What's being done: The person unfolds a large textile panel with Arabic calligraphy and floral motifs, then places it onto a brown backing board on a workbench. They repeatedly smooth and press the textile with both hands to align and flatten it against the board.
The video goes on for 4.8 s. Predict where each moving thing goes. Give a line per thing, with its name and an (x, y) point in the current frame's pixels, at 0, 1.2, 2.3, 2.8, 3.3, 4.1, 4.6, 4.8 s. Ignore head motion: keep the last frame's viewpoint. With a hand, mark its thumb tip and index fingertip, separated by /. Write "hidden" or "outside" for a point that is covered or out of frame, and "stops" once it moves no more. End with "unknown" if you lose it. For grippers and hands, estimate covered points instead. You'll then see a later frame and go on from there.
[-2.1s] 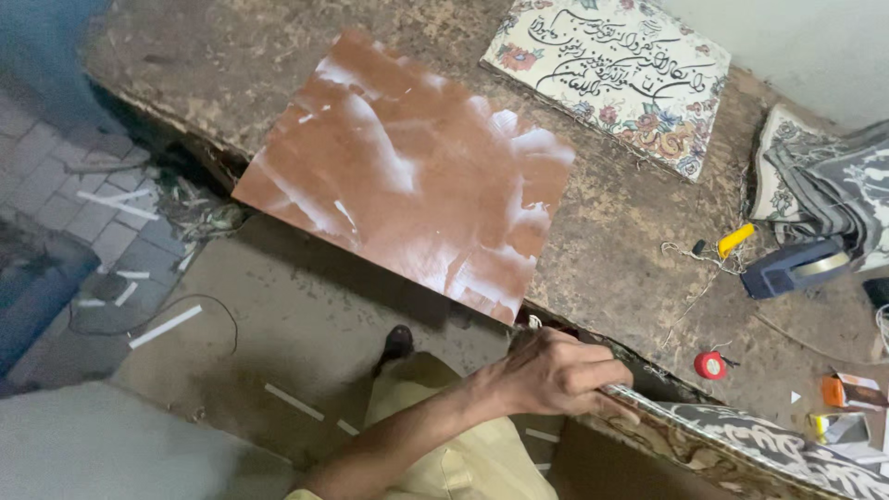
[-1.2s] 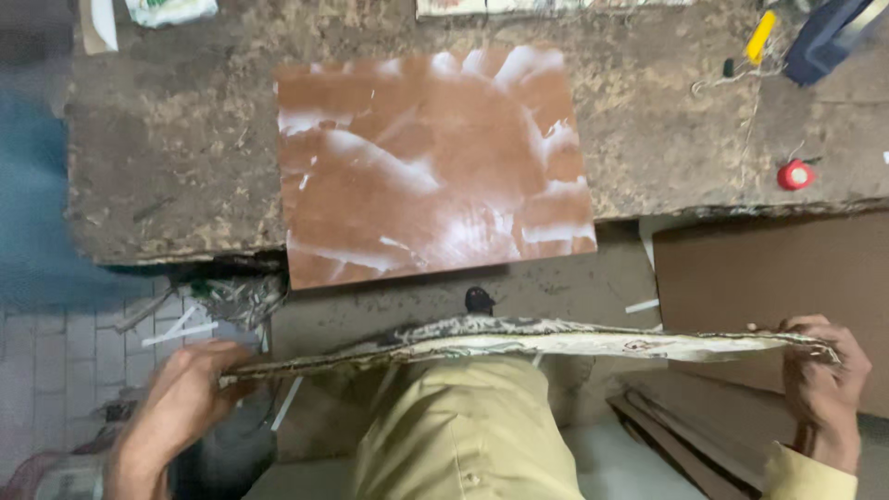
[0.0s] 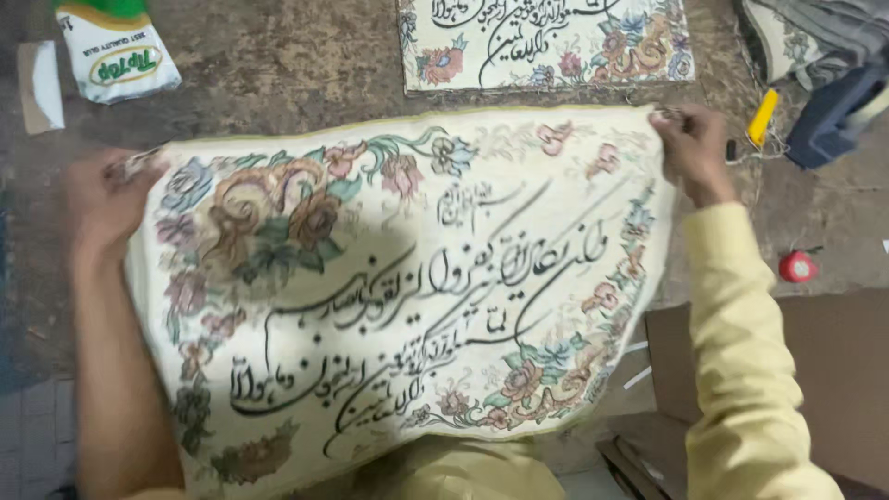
cream floral calligraphy textile panel: (396, 285) (418, 227) (422, 217) (430, 223) (426, 229) (408, 243) stops
left hand: (173, 156)/(159, 147) (258, 360)/(244, 360) (270, 340)/(266, 351) (301, 339)/(299, 339) (291, 347)/(296, 343) (295, 353)/(290, 347) stops
right hand: (650, 110)/(656, 115) (608, 325)/(609, 330) (609, 305)/(594, 288) (557, 320)/(561, 320) (557, 322)/(561, 322) (571, 321)/(573, 329) (573, 323)/(573, 317) (573, 323)/(574, 314)

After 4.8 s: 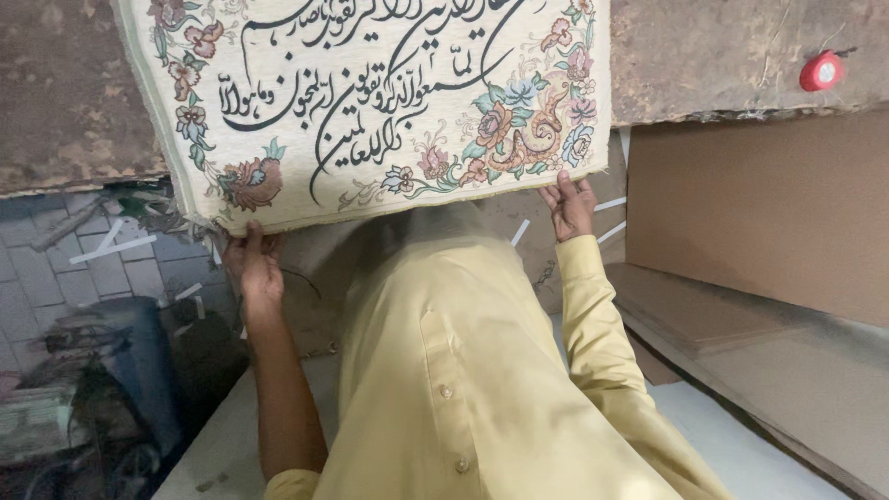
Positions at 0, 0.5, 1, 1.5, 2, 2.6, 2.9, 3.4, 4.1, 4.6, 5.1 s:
cream floral calligraphy textile panel: (372, 58) (396, 44) (392, 37) (365, 53) (372, 56) (374, 61) (380, 55) (385, 59) (391, 48) (371, 43) (372, 63)
left hand: (252, 201)/(242, 193) (253, 201)/(257, 194) (246, 207)/(248, 195) (253, 198)/(253, 200) (256, 197)/(252, 196) (260, 201)/(253, 193) (279, 199)/(270, 191) (395, 182)/(378, 163) (217, 215)/(197, 206) (205, 178)/(197, 195) (206, 185)/(194, 200)
right hand: (561, 156)/(562, 146) (556, 148)/(556, 140) (557, 151)/(556, 139) (557, 149)/(559, 160) (557, 150)/(561, 144) (555, 150)/(562, 143) (461, 173)/(464, 158) (429, 179)/(442, 150) (469, 224)/(465, 214) outside outside

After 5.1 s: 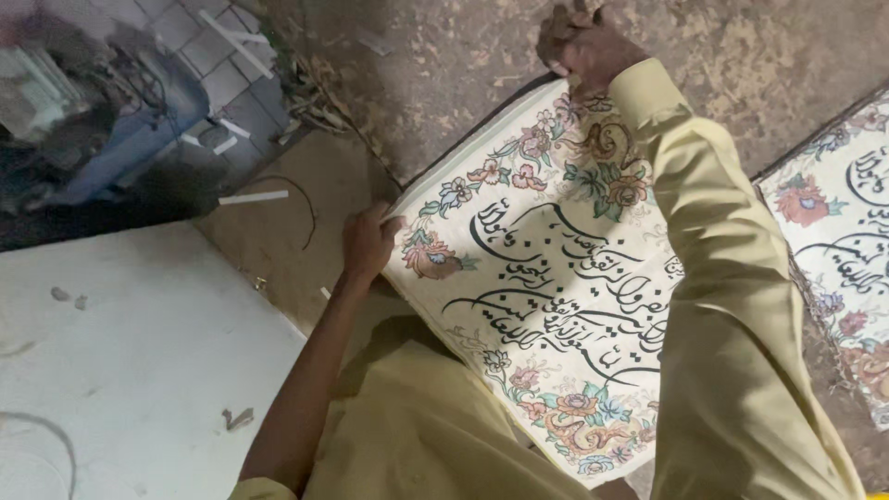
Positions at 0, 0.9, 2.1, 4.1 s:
left hand: (415, 206)/(394, 196) (413, 213)/(398, 204) (408, 215)/(393, 207) (395, 213)/(391, 198)
right hand: (572, 111)/(536, 61) (564, 90)/(552, 78) (583, 62)/(588, 37) unknown

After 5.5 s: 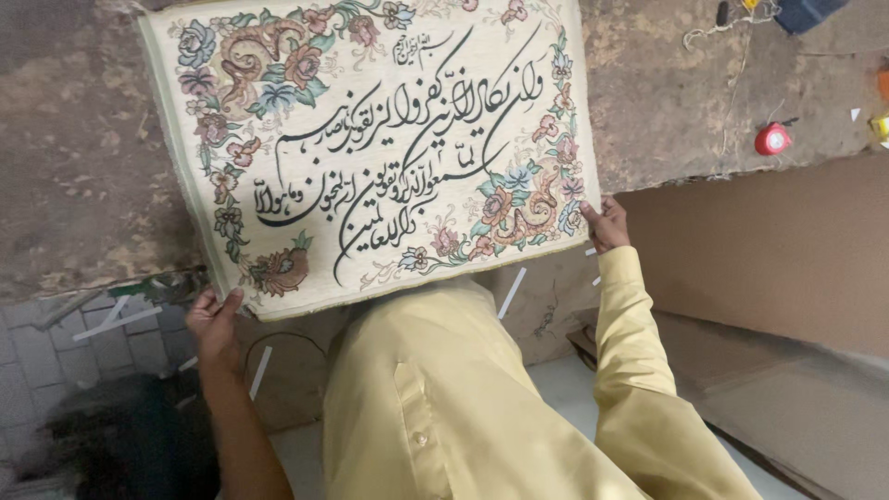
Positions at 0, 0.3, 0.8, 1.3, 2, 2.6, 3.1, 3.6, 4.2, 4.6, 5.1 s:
cream floral calligraphy textile panel: (382, 146) (386, 145) (390, 146) (399, 143) (399, 143) (402, 148) (410, 147) (413, 147) (420, 158) (421, 157) (428, 167)
left hand: (240, 280)/(228, 273) (242, 278)/(232, 272) (244, 280)/(232, 271) (209, 244)/(179, 233) (284, 40)/(284, 21) (224, 47)/(217, 33) (225, 46)/(220, 38) (226, 44)/(224, 38) (258, 56)/(256, 52) (272, 68)/(267, 62) (277, 76)/(272, 74)
right hand: (577, 194)/(582, 191) (575, 188)/(582, 186) (582, 191)/(610, 180) (458, 100)/(459, 74) (429, 23)/(420, 1) (485, 14)/(483, 6) (489, 8)/(497, 4) (496, 15)/(495, 8) (501, 8)/(501, 12) (500, 9)/(497, 9) (506, 17)/(502, 13)

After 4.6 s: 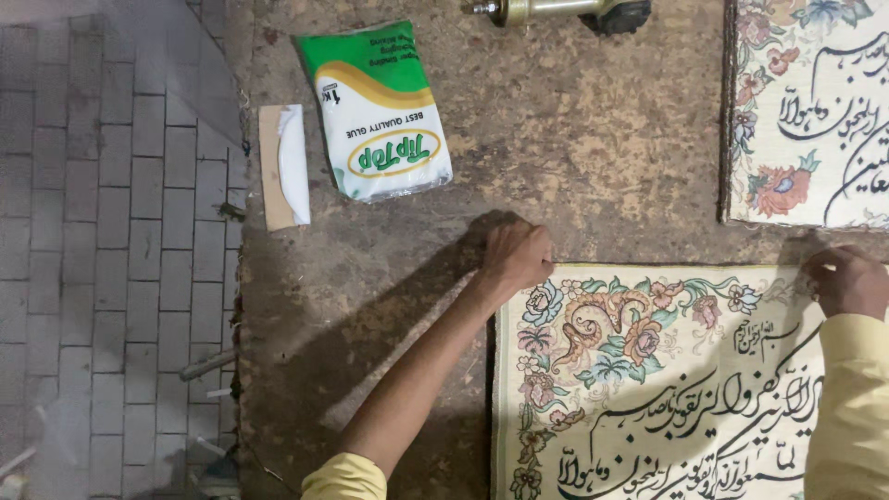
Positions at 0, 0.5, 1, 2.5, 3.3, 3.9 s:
cream floral calligraphy textile panel: (702, 410) (704, 418) (701, 418) (698, 418) (696, 417) (718, 422)
left hand: (542, 265)/(540, 260) (538, 267)/(537, 268) (539, 270)/(538, 265) (538, 270)/(531, 261) (542, 270)/(535, 256) (546, 245)/(521, 241)
right hand: (802, 256)/(798, 256) (803, 262)/(800, 258) (799, 259)/(796, 255) (802, 260)/(797, 256) (799, 261)/(793, 258) (605, 207)/(616, 192)

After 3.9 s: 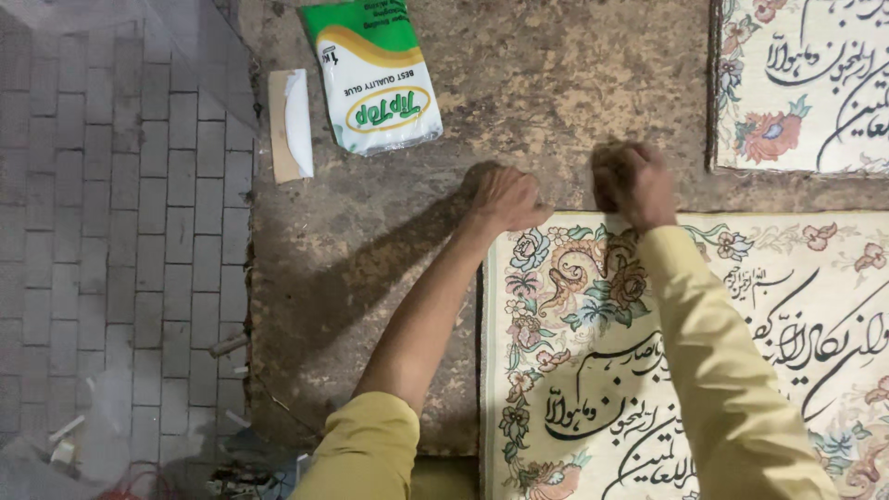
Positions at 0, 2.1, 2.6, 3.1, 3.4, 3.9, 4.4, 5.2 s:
cream floral calligraphy textile panel: (708, 368) (715, 369) (715, 369) (715, 369) (715, 369) (715, 369) (695, 363) (679, 329)
right hand: (601, 169)/(612, 153) (542, 170)/(572, 177) (540, 171)/(571, 175) (541, 160)/(571, 157) (538, 142)/(561, 131) (812, 417)/(853, 427) (735, 442)/(800, 425) (533, 392)/(530, 347)

